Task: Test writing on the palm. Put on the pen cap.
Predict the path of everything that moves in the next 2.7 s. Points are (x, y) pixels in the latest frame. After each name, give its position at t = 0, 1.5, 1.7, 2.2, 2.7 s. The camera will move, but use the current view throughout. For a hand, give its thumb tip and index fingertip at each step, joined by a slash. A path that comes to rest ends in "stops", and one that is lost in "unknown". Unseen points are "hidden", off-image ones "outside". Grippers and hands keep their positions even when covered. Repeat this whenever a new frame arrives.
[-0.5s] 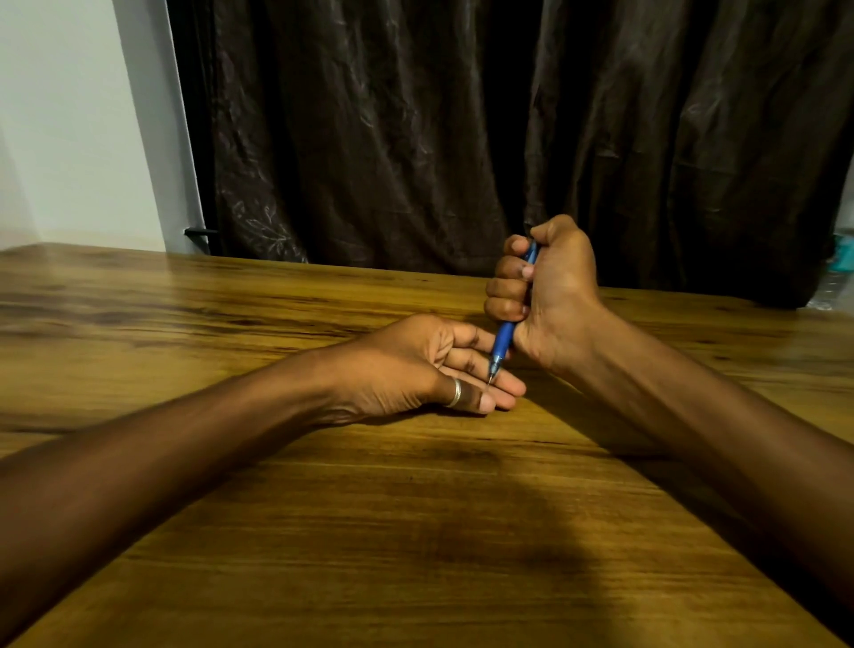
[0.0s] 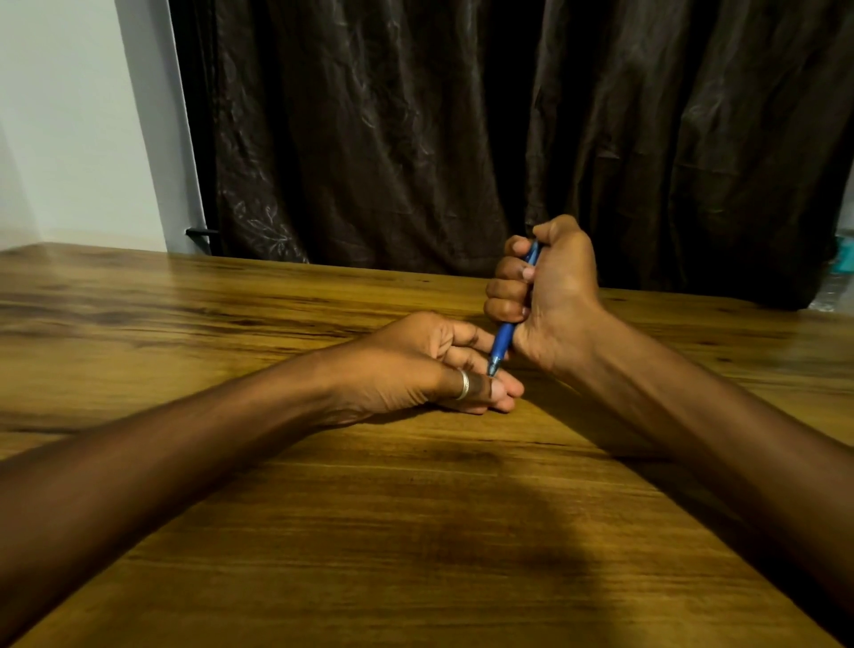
blue pen: (514, 310) (480, 317) (482, 339) (475, 365) (474, 367)
white and teal pen: hidden (437, 345) (433, 347) (437, 366) (439, 368)
left hand: (502, 383)/(512, 360) (438, 330)/(439, 324) (428, 338)/(435, 334) (434, 343)/(447, 344) (450, 345)/(452, 343)
right hand: (529, 234)/(524, 252) (477, 302)/(473, 313) (473, 323)/(475, 332) (452, 348)/(478, 359) (450, 352)/(472, 361)

